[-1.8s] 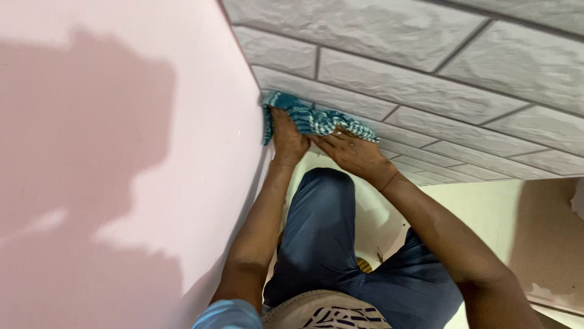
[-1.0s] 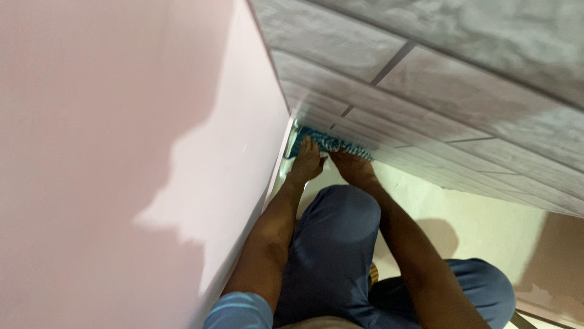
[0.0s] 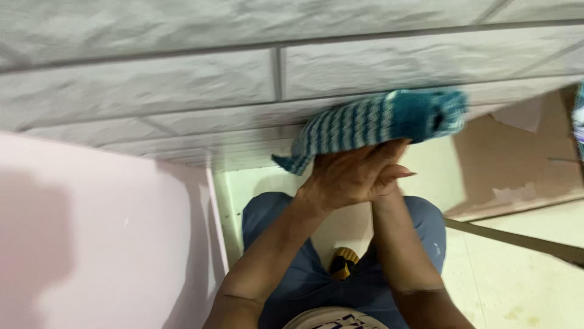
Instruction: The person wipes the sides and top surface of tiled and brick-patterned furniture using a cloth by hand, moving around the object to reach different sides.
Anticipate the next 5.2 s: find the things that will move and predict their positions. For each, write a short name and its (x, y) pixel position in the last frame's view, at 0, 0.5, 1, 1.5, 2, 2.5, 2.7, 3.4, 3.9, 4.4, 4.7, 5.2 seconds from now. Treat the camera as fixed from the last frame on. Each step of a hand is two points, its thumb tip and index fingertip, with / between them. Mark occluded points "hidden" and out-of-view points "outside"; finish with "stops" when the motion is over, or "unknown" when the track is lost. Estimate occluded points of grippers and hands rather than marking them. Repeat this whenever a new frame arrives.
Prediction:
teal and white checked cloth: (374, 123) (457, 122) (346, 163) (324, 160) (479, 103) hidden hidden hidden hidden hidden hidden hidden
left hand: (403, 179)/(404, 135) (467, 184)/(476, 143) (371, 185)/(363, 172) (340, 174)/(330, 166) (466, 189)/(470, 120) unknown
right hand: (383, 130)/(392, 112) (419, 135)/(428, 116) (321, 162)/(322, 154) (305, 165)/(305, 155) (406, 120)/(416, 83) unknown

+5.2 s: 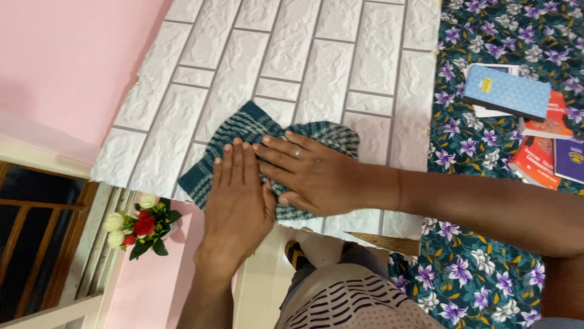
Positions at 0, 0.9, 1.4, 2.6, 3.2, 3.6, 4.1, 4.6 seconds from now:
teal and white checked cloth: (265, 161) (380, 155) (387, 158) (412, 138) (415, 133) (426, 39) (414, 31) (346, 39)
left hand: (263, 185)/(243, 149) (376, 182)/(342, 157) (404, 181)/(362, 150) (460, 172)/(411, 145) (440, 162)/(405, 147) (451, 73)/(421, 48) (450, 41)/(399, 39) (355, 46)/(314, 41)
right hand: (283, 201)/(261, 163) (402, 157)/(369, 152) (409, 162)/(375, 144) (436, 143)/(405, 132) (455, 132)/(419, 128) (446, 22)/(428, 25) (432, 27)/(396, 27) (359, 30)/(323, 23)

